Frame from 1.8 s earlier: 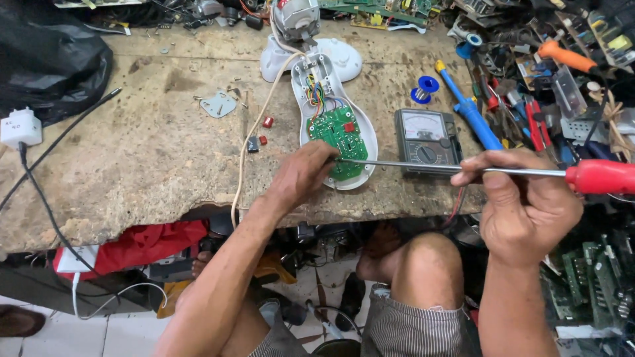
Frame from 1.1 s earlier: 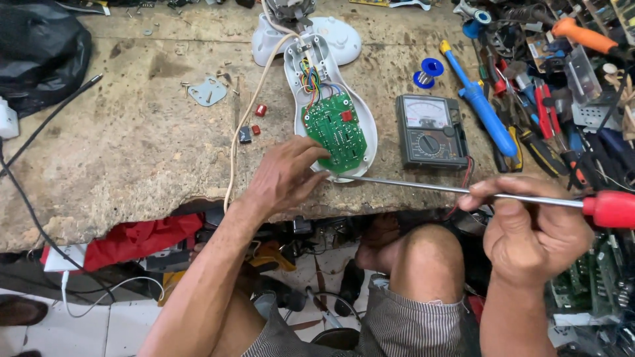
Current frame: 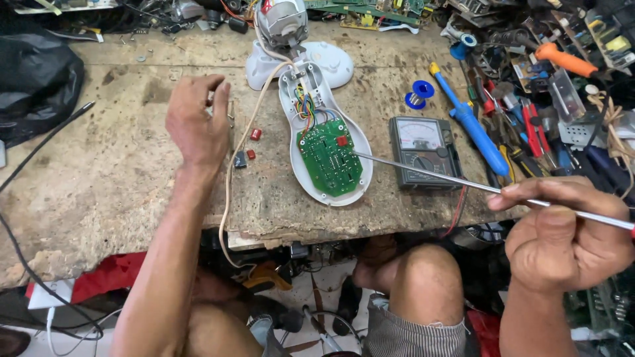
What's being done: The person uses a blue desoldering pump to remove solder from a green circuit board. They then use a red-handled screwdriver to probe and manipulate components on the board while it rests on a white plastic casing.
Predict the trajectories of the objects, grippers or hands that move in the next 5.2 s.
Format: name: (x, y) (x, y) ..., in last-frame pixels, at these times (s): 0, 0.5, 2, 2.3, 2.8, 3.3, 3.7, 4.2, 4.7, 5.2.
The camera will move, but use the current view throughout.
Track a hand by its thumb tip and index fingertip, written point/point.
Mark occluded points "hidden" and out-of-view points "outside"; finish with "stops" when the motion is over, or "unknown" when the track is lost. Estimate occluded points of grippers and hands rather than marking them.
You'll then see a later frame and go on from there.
long red-handled screwdriver: (590, 216) (604, 227) (537, 197) (521, 192) (523, 172) (542, 157) (537, 138) (536, 158) (558, 133) (608, 138)
white plastic casing with green circuit board: (321, 132) (321, 132) (324, 118) (325, 135) (344, 128) (340, 125) (334, 125) (340, 125) (349, 127) (349, 126)
left hand: (229, 86)/(225, 83) (391, 169)/(398, 157) (353, 152)/(352, 148) (310, 126)/(296, 123) (334, 120)/(337, 118) (328, 121)/(331, 116) (319, 126)/(320, 127) (328, 121)/(330, 117) (338, 119)/(336, 121) (337, 118)/(332, 132)
right hand: (557, 200)/(550, 187) (535, 206)/(532, 187) (625, 256)/outside (557, 188)/outside (582, 236)/outside outside (589, 156)/outside outside outside (524, 124)/(554, 131)

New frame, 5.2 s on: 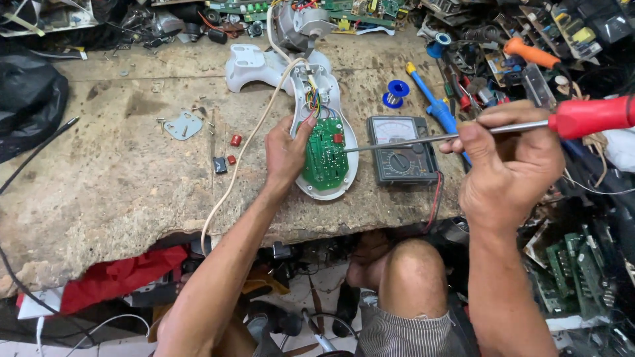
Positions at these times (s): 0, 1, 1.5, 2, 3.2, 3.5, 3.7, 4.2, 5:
long red-handled screwdriver: (541, 124) (548, 128) (565, 124) (557, 127) (495, 142) (524, 136) (531, 123) (509, 185) (362, 131)
white plastic casing with green circuit board: (323, 127) (322, 125) (325, 115) (327, 111) (314, 112) (318, 113) (318, 114) (319, 115) (313, 122)
left hand: (311, 119)/(308, 134) (311, 117)/(310, 117) (336, 152)/(352, 142) (346, 146)/(341, 150) (346, 151)/(341, 144) (346, 147)/(344, 147) (345, 149)/(345, 147) (348, 145)/(338, 146) (345, 146)/(339, 153)
right hand: (468, 115)/(494, 121) (482, 131)/(503, 125) (502, 130)/(509, 124) (499, 133)/(507, 124) (448, 145)/(456, 129) (462, 136)/(488, 124) (485, 127)/(491, 104) (592, 124)/(561, 131) (354, 151)/(352, 139)

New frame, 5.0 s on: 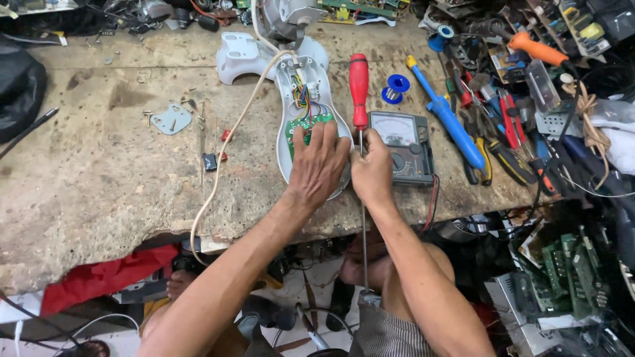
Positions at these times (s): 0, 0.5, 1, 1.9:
white plastic casing with green circuit board: (309, 119) (323, 110) (314, 121) (313, 123)
left hand: (342, 145)/(335, 152) (332, 128)/(314, 133) (201, 126)/(204, 127) (306, 88)/(297, 109)

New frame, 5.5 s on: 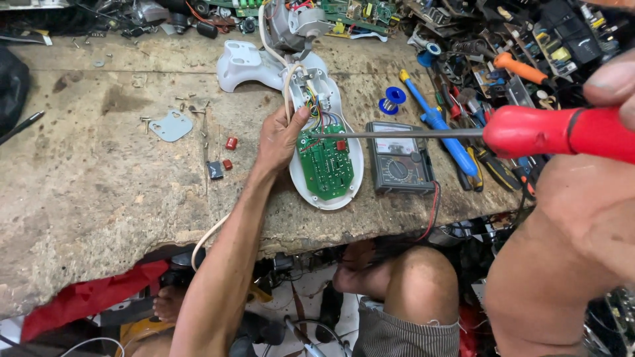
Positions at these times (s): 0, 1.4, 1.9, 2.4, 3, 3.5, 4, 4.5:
long red-handled screwdriver: (478, 133) (472, 77) (486, 70) (490, 74) (497, 79) (521, 43) (485, 56) (518, 52)
left hand: (307, 110)/(310, 119) (307, 107)/(314, 112) (306, 107)/(305, 123) (309, 107)/(313, 118) (308, 108)/(304, 126) (308, 107)/(296, 100) stops
right hand: outside/(594, 163) outside/(621, 21) outside unknown

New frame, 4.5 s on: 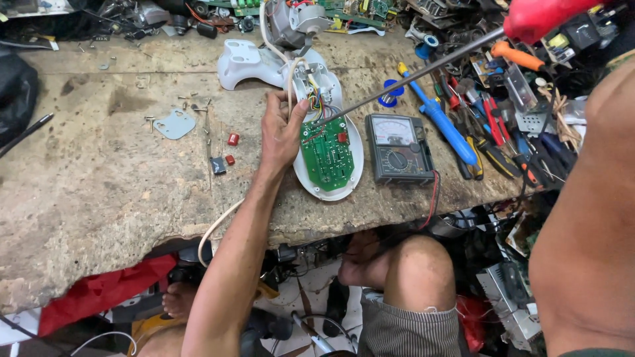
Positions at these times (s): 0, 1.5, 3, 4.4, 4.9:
long red-handled screwdriver: (498, 34) (458, 66) (469, 53) hidden hidden
left hand: (302, 101)/(294, 97) (305, 126)/(307, 119) (309, 127)/(308, 120) stops
right hand: (527, 6)/(546, 7) outside/(628, 43) outside/(626, 55) unknown

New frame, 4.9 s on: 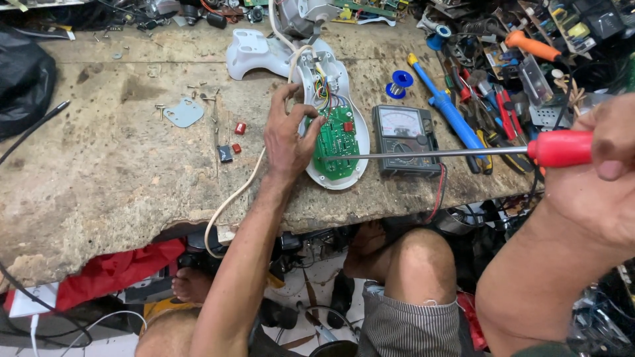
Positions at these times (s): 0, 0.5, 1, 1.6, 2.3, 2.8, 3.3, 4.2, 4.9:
long red-handled screwdriver: hidden (496, 198) (479, 220) (481, 181) (490, 164) (496, 154) (512, 149) (528, 147) (527, 147)
left hand: (322, 115)/(313, 112) (322, 113)/(315, 112) (324, 111)/(318, 111) (325, 111)/(319, 110) (319, 107)/(314, 104) (321, 109)/(316, 111) (327, 113)/(322, 114) (226, 114)/(221, 113) (330, 158)/(328, 152)

